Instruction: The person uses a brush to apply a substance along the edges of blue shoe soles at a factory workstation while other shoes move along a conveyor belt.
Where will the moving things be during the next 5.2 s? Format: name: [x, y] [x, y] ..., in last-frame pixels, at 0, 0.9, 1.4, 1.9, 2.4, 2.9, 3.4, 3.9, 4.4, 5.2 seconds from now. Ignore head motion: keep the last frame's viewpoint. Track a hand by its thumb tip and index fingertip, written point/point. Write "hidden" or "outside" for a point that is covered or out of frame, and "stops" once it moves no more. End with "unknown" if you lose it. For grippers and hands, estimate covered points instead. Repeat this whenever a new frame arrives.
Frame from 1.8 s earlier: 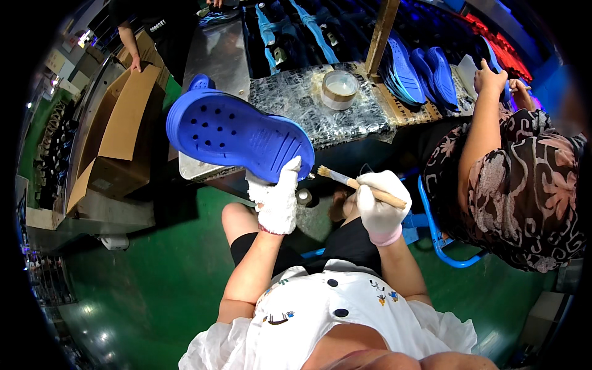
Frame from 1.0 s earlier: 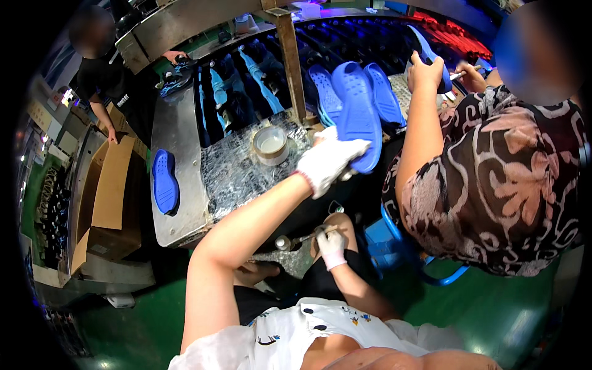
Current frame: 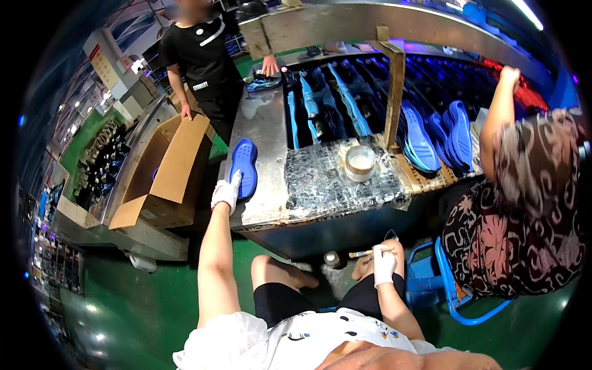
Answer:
wooden-handled brush: [370, 252] [368, 240] [354, 250] [360, 249] [349, 256] [350, 254] [360, 254] [381, 261] [363, 256] [378, 148]
stack of blue shoe soles: [243, 168] [222, 218] [250, 221] [255, 224] [255, 227] [258, 222] [254, 225] [349, 205] [425, 132] [421, 139]
left hand: [242, 174]/[226, 183] [272, 220]/[253, 214] [300, 233]/[283, 224] [303, 233]/[288, 225] [307, 235]/[293, 227] [306, 233]/[294, 225] [300, 232]/[293, 226] [359, 235]/[354, 226] [430, 149]/[421, 162] [262, 191]/[256, 201]
right hand: [375, 247]/[376, 249] [374, 242]/[374, 234] [353, 251]/[354, 245] [358, 250]/[358, 243] [352, 256]/[350, 253] [354, 253]/[353, 249] [361, 254]/[359, 250] [378, 250]/[379, 246] [368, 253]/[368, 255] [377, 147]/[379, 144]

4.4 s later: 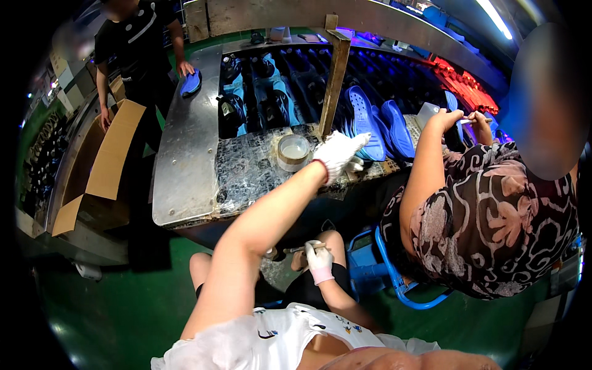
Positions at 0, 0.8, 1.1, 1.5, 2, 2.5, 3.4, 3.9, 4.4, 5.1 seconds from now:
wooden-handled brush: [303, 247] [314, 137] [307, 133] [342, 134] [346, 141] [335, 143] [340, 161] [330, 199] [298, 248] [286, 247]
stack of blue shoe soles: [191, 83] [191, 83] [191, 83] [191, 83] [191, 83] [191, 83] [228, 169] [222, 194] [194, 194] [202, 199]
stack of blue shoe soles: hidden hidden hidden hidden [164, 136] [173, 153] [180, 149] stops
left hand: [369, 138]/[359, 152] [195, 185]/[190, 196] [197, 184]/[192, 195] [198, 182]/[196, 187] [199, 181]/[195, 186] [201, 185]/[191, 166] [228, 216]/[223, 207] [206, 214]/[206, 211] [222, 224]/[197, 217] [232, 229]/[214, 222]
right hand: [307, 244]/[308, 245] [313, 136]/[315, 134] [307, 132]/[310, 130] [348, 130]/[343, 133] [363, 137]/[354, 137] [356, 142]/[348, 141] [349, 166]/[350, 156] [334, 202]/[335, 192] [301, 247]/[297, 240] [279, 244]/[277, 242]

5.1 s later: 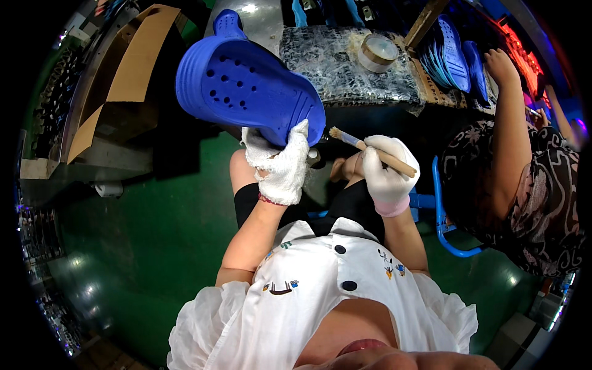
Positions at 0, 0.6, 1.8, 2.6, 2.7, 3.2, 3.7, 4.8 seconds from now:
wooden-handled brush: [372, 152] [381, 153] [350, 159] [339, 157] [344, 154] [344, 154] [346, 160] [340, 154]
stack of blue shoe soles: [250, 91] [246, 90] [275, 83] [269, 94] [271, 92] [430, 76] [481, 61] [479, 66]
stack of blue shoe soles: [228, 27] [228, 27] [228, 27] [228, 27] [228, 27] [228, 27] [228, 27] [204, 56]
left hand: [303, 121]/[278, 111] [299, 118]/[269, 107] [272, 97]/[272, 97] [259, 117]/[260, 123] [264, 117]/[260, 117] [432, 97]/[419, 82] [487, 76]/[474, 73] [194, 58]/[191, 69]
right hand: [362, 146]/[364, 144] [375, 146]/[376, 146] [352, 154]/[350, 158] [338, 152]/[338, 157] [340, 151]/[339, 157] [339, 153]/[338, 155] [335, 160]/[335, 165] [337, 150]/[342, 158]

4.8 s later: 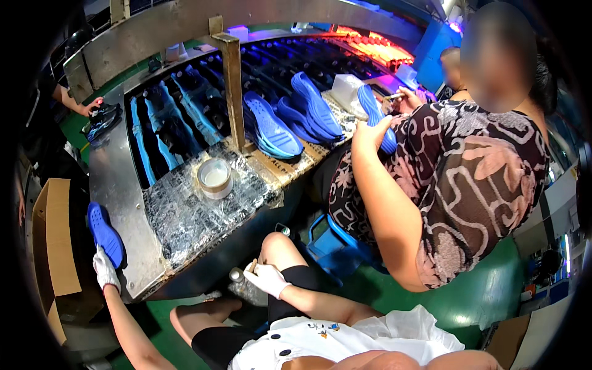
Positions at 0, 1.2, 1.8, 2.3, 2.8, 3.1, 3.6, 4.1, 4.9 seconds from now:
wooden-handled brush: [250, 271] [263, 264] [240, 291] [254, 296] [254, 289] [266, 270] [263, 271] [260, 274] [277, 259]
stack of blue shoe soles: [105, 235] [124, 304] [132, 299] [138, 307] [137, 303] [157, 269] [282, 126] stops
left hand: [99, 242]/[102, 250] [161, 299]/[138, 304] [180, 300]/[156, 304] [180, 302]/[159, 304] [180, 296]/[156, 299] [182, 277]/[171, 275] [286, 132]/[280, 143] [233, 238]/[224, 232] [258, 357]/[243, 353]
right hand: [245, 271]/[254, 272] [270, 263]/[262, 254] [239, 291]/[232, 288] [251, 294]/[244, 289] [251, 288]/[247, 288] [268, 266]/[265, 265] [264, 267]/[265, 269] [258, 269]/[260, 271] [267, 265]/[272, 267]

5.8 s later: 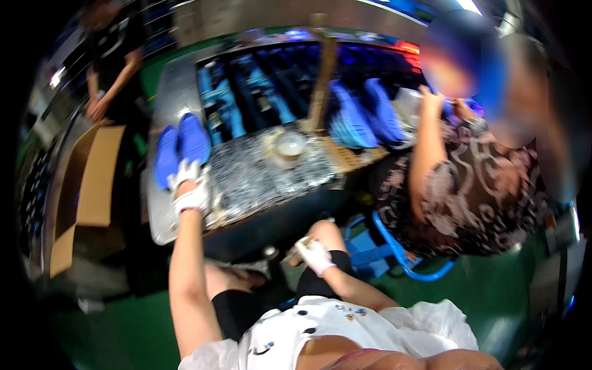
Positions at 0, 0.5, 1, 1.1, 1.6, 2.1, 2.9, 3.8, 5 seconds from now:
wooden-handled brush: [298, 250] [298, 245] [307, 241] [328, 228] [298, 251] [308, 252] [308, 249] [294, 230] [303, 241]
stack of blue shoe soles: [194, 141] [204, 199] [193, 222] [186, 209] [189, 220] [188, 223] [186, 228] [212, 224] [389, 104]
left hand: [208, 170]/[196, 163] [206, 235]/[205, 235] [218, 237]/[207, 222] [227, 226]/[206, 214] [243, 236]/[213, 232] [246, 234]/[218, 229] [246, 238]/[226, 231] [275, 248]/[262, 239] [399, 115]/[386, 116]
right hand: [297, 243]/[302, 250] [298, 241]/[302, 246] [315, 234]/[316, 232] [330, 225]/[327, 225] [295, 250]/[296, 244] [303, 252]/[301, 248] [309, 247]/[305, 243] [289, 246]/[288, 230] [299, 249]/[297, 243]

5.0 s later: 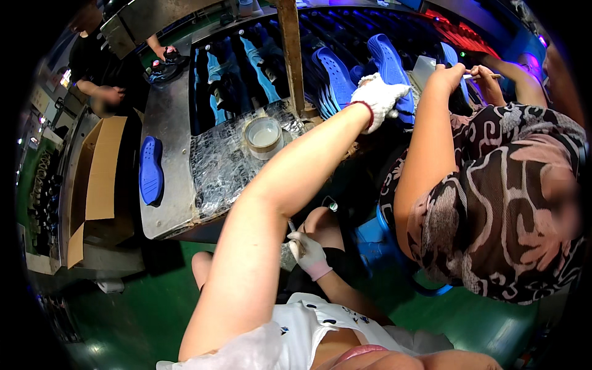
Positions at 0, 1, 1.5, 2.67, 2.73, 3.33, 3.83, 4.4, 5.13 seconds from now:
wooden-handled brush: [295, 235] [304, 234] [291, 236] [252, 275] [254, 275] [261, 270] [303, 226] [296, 235] [319, 196]
stack of blue shoe soles: [151, 170] [145, 184] [131, 241] [150, 249] [149, 248] [156, 251] [165, 226] [348, 92] [337, 89]
left hand: [406, 90]/[391, 90] [138, 195]/[143, 202] [172, 231]/[157, 230] [205, 247]/[192, 239] [205, 246]/[190, 238] [211, 245]/[195, 236] [213, 232]/[205, 226] [362, 109]/[341, 113] [168, 186]/[173, 198]
right hand: [290, 244]/[289, 237] [300, 236]/[297, 231] [300, 236]/[293, 228] [254, 273]/[246, 272] [255, 273]/[247, 271] [263, 269]/[253, 266] [303, 229]/[301, 224] [297, 232]/[298, 231] [322, 198]/[322, 194]

